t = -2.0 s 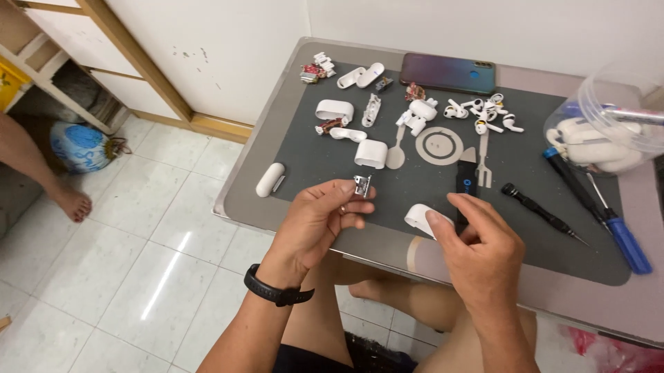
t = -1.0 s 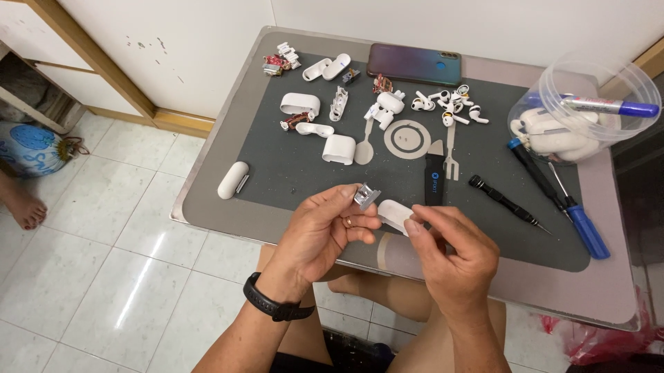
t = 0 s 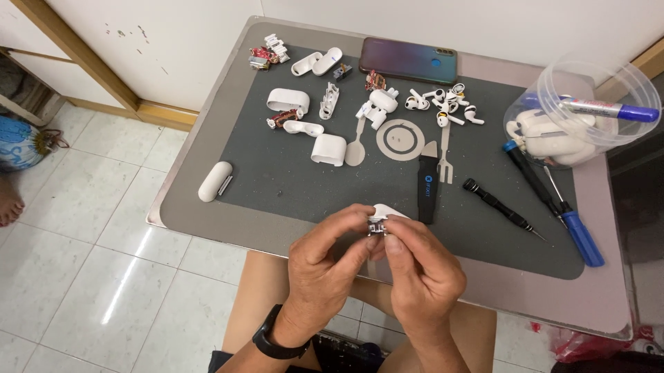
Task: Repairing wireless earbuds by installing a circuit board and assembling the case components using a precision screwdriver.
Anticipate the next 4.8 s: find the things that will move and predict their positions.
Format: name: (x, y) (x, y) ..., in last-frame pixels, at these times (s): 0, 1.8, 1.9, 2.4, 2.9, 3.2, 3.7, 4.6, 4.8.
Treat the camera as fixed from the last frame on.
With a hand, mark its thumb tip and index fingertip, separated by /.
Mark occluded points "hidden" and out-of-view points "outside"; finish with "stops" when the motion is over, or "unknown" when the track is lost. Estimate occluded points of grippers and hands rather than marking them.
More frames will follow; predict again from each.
silver metal hinge: (378, 227) (334, 210) (334, 210) (283, 178) (240, 150) stops
wide white charging case shell: (388, 211) (414, 231) (414, 231) (414, 231) (414, 231) (414, 231) (414, 231) (421, 228) (431, 223)
white oval case lid: (215, 181) (215, 181) (215, 181) (215, 181) (216, 178) (260, 204) (286, 195) stops
left hand: (375, 248)/(370, 219) (333, 235)/(320, 198) (326, 234)/(320, 199) (274, 198)/(269, 171) (226, 188)/(205, 147) (257, 220)/(255, 190) (312, 139)/(312, 125) (343, 65)/(349, 65) (362, 187)/(376, 162)
right hand: (388, 242)/(386, 224) (490, 370)/(484, 368) (468, 344)/(461, 347) (479, 235)/(477, 212) (474, 233)/(472, 216) (453, 241)/(466, 214) (422, 257)/(444, 206) (431, 244)/(438, 218) (437, 243)/(449, 218)

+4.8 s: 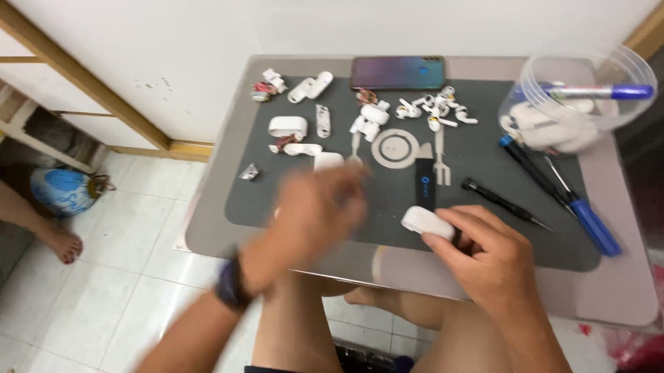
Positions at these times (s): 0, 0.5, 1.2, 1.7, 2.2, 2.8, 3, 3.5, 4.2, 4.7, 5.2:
small gray bracket with yellow mark: hidden (391, 238) (392, 225) stops
red circuit board with silver battery: (262, 92) (262, 92) (262, 92) (259, 91) (256, 96) (243, 126) (242, 133) (240, 129) (255, 158) (275, 185) (285, 197)
left hand: (353, 196)/(363, 172) (371, 244)/(378, 226) (325, 214)/(321, 206) (253, 105)/(254, 99) (249, 111)/(250, 110) (240, 147)/(235, 119) (241, 150)/(235, 105) (238, 142)/(236, 105) (253, 186)/(238, 134) (247, 208)/(249, 169) (258, 218)/(264, 183)
right hand: (433, 241)/(440, 216) (476, 298)/(465, 269) (528, 238)/(528, 219) (524, 243)/(526, 229) (524, 228)/(526, 218) (546, 235)/(547, 224) (543, 234)/(544, 222) (555, 240)/(557, 223) (277, 165)/(272, 154) (306, 197)/(296, 180) (314, 211)/(303, 195)

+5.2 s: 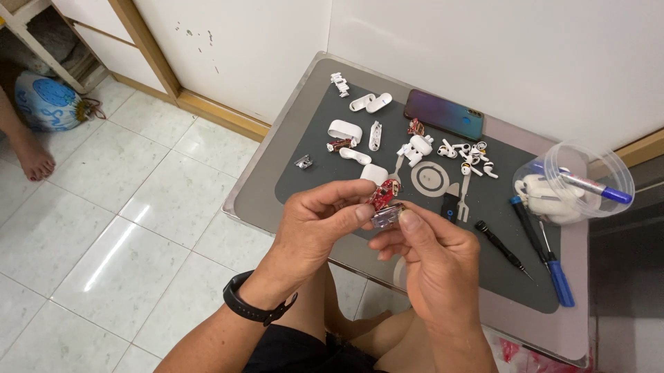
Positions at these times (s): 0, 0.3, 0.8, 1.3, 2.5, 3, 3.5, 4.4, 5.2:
wide white charging case shell: (452, 253) (452, 253) (452, 253) (452, 253) (452, 253) (452, 253) (452, 253) (469, 253) (462, 257)
white oval case lid: (339, 205) (339, 205) (339, 205) (339, 205) (337, 203) (351, 213) (359, 216) (413, 227) (411, 229)
red circuit board with silver battery: (386, 203) (372, 222) (307, 102) (316, 102) stops
left hand: (364, 214)/(372, 187) (377, 243)/(387, 199) (305, 112)/(306, 94) (311, 171)/(316, 152) (335, 205)/(341, 191) (341, 208)/(356, 199) (346, 211)/(357, 200) (402, 223)/(412, 213) (390, 230)/(398, 211)
right hand: (409, 221)/(393, 204) (390, 232)/(378, 219) (534, 267)/(531, 262) (527, 272)/(525, 267) (526, 271)/(525, 263) (530, 273)/(529, 264) (479, 268)/(496, 251) (469, 262)/(486, 251) (488, 271)/(489, 257)

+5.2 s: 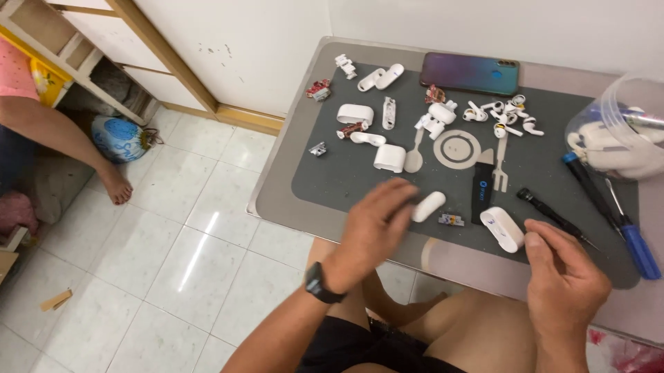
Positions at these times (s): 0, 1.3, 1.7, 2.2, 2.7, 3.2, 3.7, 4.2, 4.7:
wide white charging case shell: (502, 229) (502, 229) (502, 229) (502, 229) (505, 228) (510, 236) (502, 245) stops
white oval case lid: (428, 206) (422, 187) (449, 206) (456, 221) (451, 212) (453, 218) (446, 215) stops
left hand: (405, 210)/(410, 188) (404, 192)/(417, 184) (436, 213)/(438, 205) (443, 232)/(452, 208) (448, 228)/(453, 213) (455, 250)/(469, 231) (428, 254)/(435, 201) (350, 159)/(356, 118) (393, 109)/(376, 112)
right hand: (534, 243)/(534, 226) (554, 244)/(551, 229) (554, 244)/(549, 231) (557, 242)/(553, 228) (505, 242)/(527, 219) (521, 236)/(527, 223) (579, 236)/(578, 224) (604, 248)/(596, 240) (592, 240)/(589, 233)

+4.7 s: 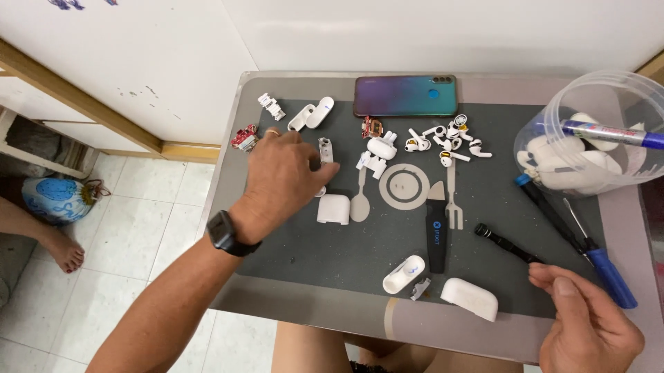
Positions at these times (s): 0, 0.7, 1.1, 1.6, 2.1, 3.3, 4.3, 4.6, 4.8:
silver metal hinge: (254, 211) (254, 211) (254, 211) (254, 211) (254, 211) (254, 211) (253, 205) (253, 188) (253, 178)
white inner earbud tray: (326, 152) (345, 156) (348, 156) (357, 288) (360, 285) (357, 292) (353, 286) stops
left hand: (327, 160)/(310, 166) (330, 153)/(332, 143) (332, 168)/(337, 169) (345, 305)/(357, 282) (350, 300)/(358, 284) (336, 307)/(346, 291) (246, 235)/(235, 202) (238, 196)/(242, 176) (256, 186)/(254, 165)
right hand: (563, 284)/(559, 274) (559, 290)/(556, 277) (559, 290)/(556, 277) (561, 292)/(556, 278) (562, 290)/(556, 276) (557, 285)/(554, 275) (552, 277)/(546, 269) (544, 283)/(542, 272) (541, 285)/(541, 273)

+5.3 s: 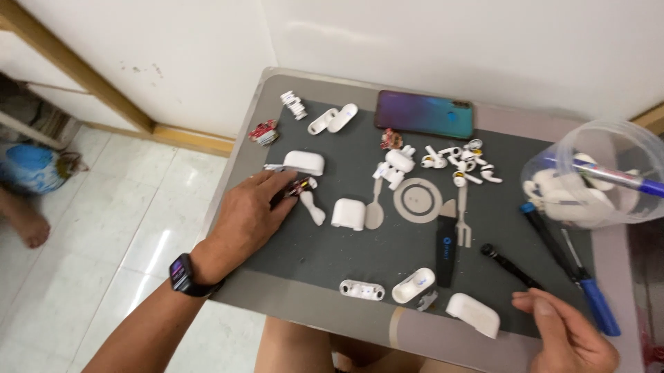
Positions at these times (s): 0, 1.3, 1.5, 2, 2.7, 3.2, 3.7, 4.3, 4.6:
narrow red circuit board with white ends: (298, 188) (283, 182) (286, 192) (291, 223) (302, 292) (313, 253) (278, 233) (272, 239) (275, 247)
left hand: (290, 201)/(296, 177) (271, 193)/(273, 170) (275, 208)/(271, 185) (269, 256)/(280, 222) (283, 312)/(298, 282) (291, 276)/(309, 250) (262, 255)/(277, 233) (254, 259)/(271, 233) (265, 262)/(281, 241)
right hand: (540, 308)/(539, 297) (551, 299)/(544, 290) (548, 297)/(544, 287) (549, 301)/(548, 291) (552, 299)/(551, 293) (550, 302)/(549, 293) (551, 303)/(548, 291) (547, 300)/(542, 287) (536, 314)/(536, 298)

